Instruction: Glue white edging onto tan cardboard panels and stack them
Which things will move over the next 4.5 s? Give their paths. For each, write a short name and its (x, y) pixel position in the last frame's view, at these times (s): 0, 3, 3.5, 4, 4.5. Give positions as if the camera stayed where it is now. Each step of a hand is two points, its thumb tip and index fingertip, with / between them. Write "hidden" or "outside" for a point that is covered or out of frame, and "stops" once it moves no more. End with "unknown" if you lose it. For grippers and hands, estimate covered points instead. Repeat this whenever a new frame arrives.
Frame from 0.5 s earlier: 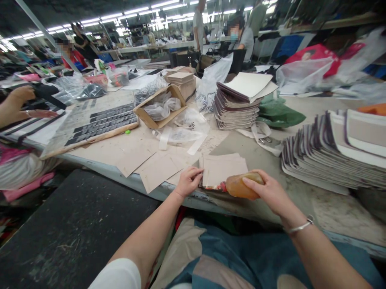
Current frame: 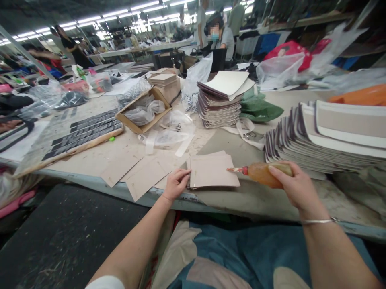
amber glue bottle with red nozzle: (265, 174) (245, 173) (218, 169) (236, 171) (260, 177)
left hand: (188, 176)/(192, 172) (190, 178)/(193, 172) (190, 183)/(193, 177) (190, 182)/(193, 178) (195, 189)/(194, 179)
right hand: (270, 168)/(273, 166) (248, 168)/(254, 165) (219, 168)/(226, 162) (236, 169)/(245, 165) (261, 176)/(272, 172)

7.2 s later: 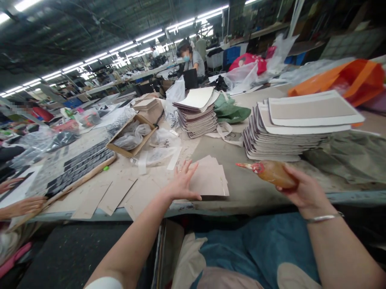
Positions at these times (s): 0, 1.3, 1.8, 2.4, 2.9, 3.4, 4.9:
amber glue bottle with red nozzle: (273, 173) hidden hidden (214, 175) (203, 175) (231, 169) hidden
tan cardboard panel: (204, 179) (152, 215) (138, 253) (129, 256) stops
left hand: (201, 200)/(197, 163) (153, 244)/(135, 209) (142, 268)/(123, 247) (176, 205)/(177, 195) (185, 196)/(186, 188) (184, 196)/(187, 189) (182, 193)/(185, 188)

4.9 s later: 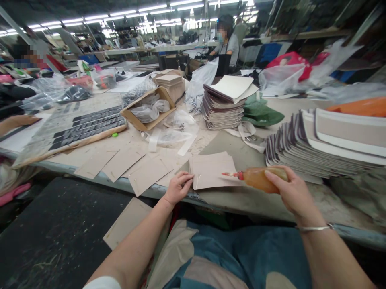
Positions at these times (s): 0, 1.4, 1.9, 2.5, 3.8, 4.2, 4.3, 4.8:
amber glue bottle with red nozzle: hidden (301, 184) (280, 184) (257, 183) hidden hidden hidden (263, 177)
tan cardboard panel: (215, 172) (224, 171) (218, 172) (211, 182) (166, 184) (86, 228) (87, 228) (100, 215)
left hand: (191, 181)/(195, 177) (216, 191)/(218, 153) (206, 192)/(207, 154) (208, 204)/(207, 167) (173, 207)/(155, 170) (95, 235)/(65, 223) (97, 234)/(74, 221) (99, 218)/(94, 209)

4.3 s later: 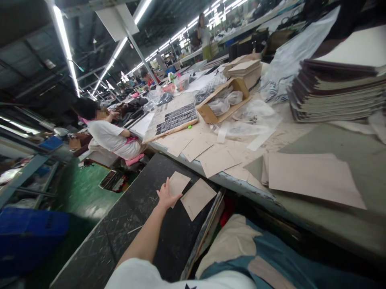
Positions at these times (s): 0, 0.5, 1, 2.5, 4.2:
amber glue bottle with red nozzle: hidden outside (384, 194) outside hidden
tan cardboard panel: (312, 178) (312, 178) (312, 178) (316, 173) (322, 173)
left hand: (180, 194)/(169, 180) (180, 184)/(177, 177) (260, 193)/(264, 185) (268, 186)/(278, 182) (267, 181)/(275, 174)

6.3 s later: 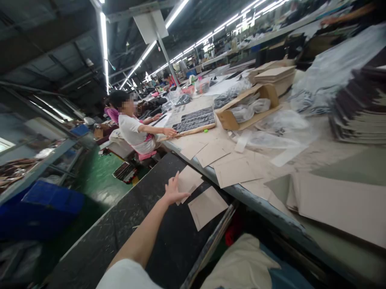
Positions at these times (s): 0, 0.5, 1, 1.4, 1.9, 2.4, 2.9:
tan cardboard panel: (188, 182) (186, 177) (183, 172) stops
tan cardboard panel: (344, 207) (344, 207) (344, 207) (344, 207) (348, 207) (353, 207) (352, 203)

